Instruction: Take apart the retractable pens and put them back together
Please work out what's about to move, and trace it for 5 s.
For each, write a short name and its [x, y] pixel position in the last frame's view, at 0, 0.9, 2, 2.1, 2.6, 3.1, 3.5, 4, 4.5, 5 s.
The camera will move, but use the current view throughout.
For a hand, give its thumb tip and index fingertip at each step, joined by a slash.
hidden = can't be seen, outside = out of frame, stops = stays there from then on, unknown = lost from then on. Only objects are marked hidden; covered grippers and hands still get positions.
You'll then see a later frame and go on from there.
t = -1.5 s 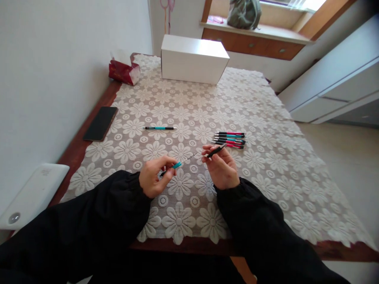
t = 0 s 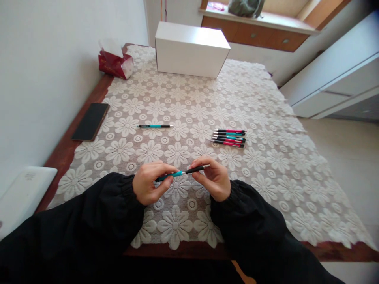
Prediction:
left hand: [171, 178]/[178, 176] [176, 179]/[183, 173] [174, 175]/[178, 171] [174, 175]/[178, 171] [175, 176]/[179, 172] [175, 176]/[179, 172] [171, 168]/[173, 171] [172, 171]/[173, 169] [171, 168]/[172, 168] [160, 170]/[175, 167]
right hand: [193, 173]/[194, 168] [187, 180]/[197, 180] [187, 178]/[186, 173] [189, 176]/[187, 176] [188, 176]/[189, 176] [188, 176]/[192, 180] [193, 173]/[193, 172] [193, 172]/[194, 173] [194, 174]/[198, 176] [196, 168]/[195, 170]

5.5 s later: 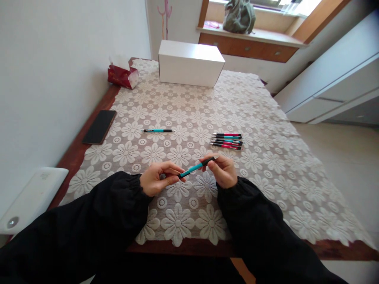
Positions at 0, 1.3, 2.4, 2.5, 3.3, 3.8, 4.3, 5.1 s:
teal and black retractable pen: [193, 169] [223, 150] [222, 150] [222, 149] [219, 147] [224, 149] stops
teal and black retractable pen: [158, 130] [158, 130] [158, 130] [158, 130] [155, 133] [186, 146] [184, 162] [184, 174]
left hand: [181, 180]/[184, 174] [171, 161]/[171, 159] [170, 162]/[171, 160] [169, 161]/[171, 159] [151, 137]/[151, 135] [182, 161]/[180, 156] [182, 176]/[183, 172] [177, 175]/[175, 175]
right hand: [208, 165]/[200, 164] [247, 148]/[243, 147] [238, 149]/[236, 148] [239, 149]/[237, 147] [226, 155]/[223, 153] [187, 161]/[184, 154] [187, 170]/[184, 171] [186, 176]/[191, 181]

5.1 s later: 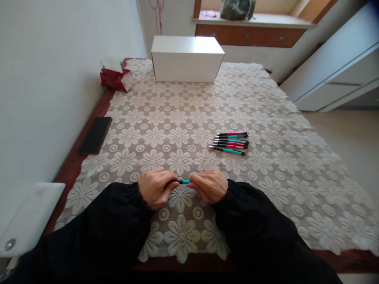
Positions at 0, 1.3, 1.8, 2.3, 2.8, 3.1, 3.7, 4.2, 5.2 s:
teal and black retractable pen: [185, 181] [183, 183] [184, 183] [183, 182] [194, 174] [200, 168] [194, 167] stops
black pen grip section: hidden hidden hidden hidden [175, 177] [174, 175] [175, 177] [171, 172] [172, 167]
left hand: [178, 184]/[176, 184] [181, 186]/[179, 183] [181, 185]/[178, 183] [183, 187]/[179, 181] [177, 178]/[177, 177] [174, 176]/[175, 175] [177, 179]/[180, 177] [168, 173]/[175, 172] [172, 178]/[173, 176]
right hand: [188, 185]/[193, 188] [186, 186]/[183, 183] [185, 184]/[182, 182] [185, 184]/[182, 180] [194, 173]/[190, 174] [200, 168]/[196, 167] [190, 177]/[190, 179] [197, 171]/[197, 175] [196, 173]/[196, 172]

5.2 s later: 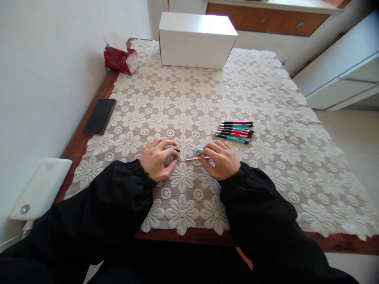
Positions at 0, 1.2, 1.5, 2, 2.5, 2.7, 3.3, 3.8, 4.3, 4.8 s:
teal and black retractable pen: [200, 150] [202, 156] [204, 151] [202, 152] [203, 151] [208, 150] [205, 152] [204, 153] stops
thin white ink refill: [191, 159] [197, 165] [196, 165] [191, 164] stops
left hand: [175, 161]/[177, 159] [182, 167]/[187, 167] [182, 167]/[186, 168] [173, 164]/[176, 160] [174, 159]/[174, 160] [173, 160]/[173, 161] [173, 160]/[174, 161] [168, 151]/[173, 146] [174, 161]/[175, 159] [172, 161]/[172, 162]
right hand: [199, 157]/[199, 157] [206, 153]/[201, 156] [207, 151]/[203, 151] [196, 164]/[196, 165] [196, 161]/[196, 163] [198, 158]/[196, 158] [202, 155]/[200, 157] [204, 152]/[202, 153] [199, 159]/[198, 160] [203, 156]/[202, 157]

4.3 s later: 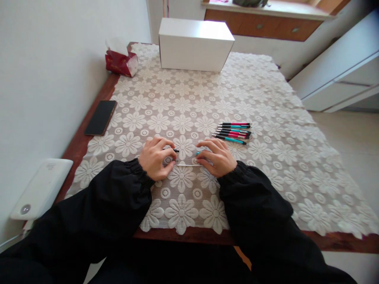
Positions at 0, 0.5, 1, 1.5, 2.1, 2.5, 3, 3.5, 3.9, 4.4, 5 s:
thin white ink refill: [190, 166] [190, 166] [190, 166] [190, 166] [190, 166] [190, 166] [190, 165] [190, 162] [189, 163] [192, 159] [192, 157]
left hand: [173, 161]/[174, 160] [172, 162]/[172, 162] [172, 161]/[173, 160] [170, 154]/[173, 149] [170, 153]/[173, 152] [169, 153]/[173, 150] [172, 162]/[174, 162] [174, 161]/[174, 163] [176, 162]/[176, 163] [171, 154]/[177, 147] [174, 156]/[176, 155]
right hand: [197, 159]/[197, 160] [201, 156]/[200, 157] [202, 155]/[200, 154] [206, 154]/[202, 154] [205, 152]/[203, 154] [198, 160]/[197, 161] [194, 163]/[196, 165] [195, 161]/[197, 163] [193, 162]/[194, 164] [194, 158]/[195, 161] [197, 156]/[198, 159]

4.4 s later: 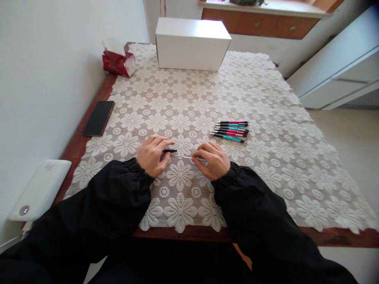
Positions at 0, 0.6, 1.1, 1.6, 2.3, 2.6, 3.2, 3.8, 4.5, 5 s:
black pen grip section: [171, 150] [173, 154] [174, 154] [177, 159] [177, 159] [176, 160] [176, 159] [176, 161] [173, 156] [172, 156]
left hand: [170, 153]/[175, 147] [173, 156]/[175, 154] [174, 156]/[177, 155] [179, 161]/[181, 159] [179, 162]/[181, 159] [179, 161]/[181, 159] [180, 162]/[182, 160] [180, 165]/[181, 161] [177, 159]/[180, 156] [176, 158]/[179, 157]
right hand: [192, 157]/[193, 160] [195, 155]/[196, 158] [194, 156]/[196, 159] [190, 159]/[190, 161] [189, 163]/[192, 157] [193, 160]/[196, 162] [191, 158]/[193, 163] [191, 158]/[194, 163] [200, 154]/[199, 155] [197, 156]/[197, 158]

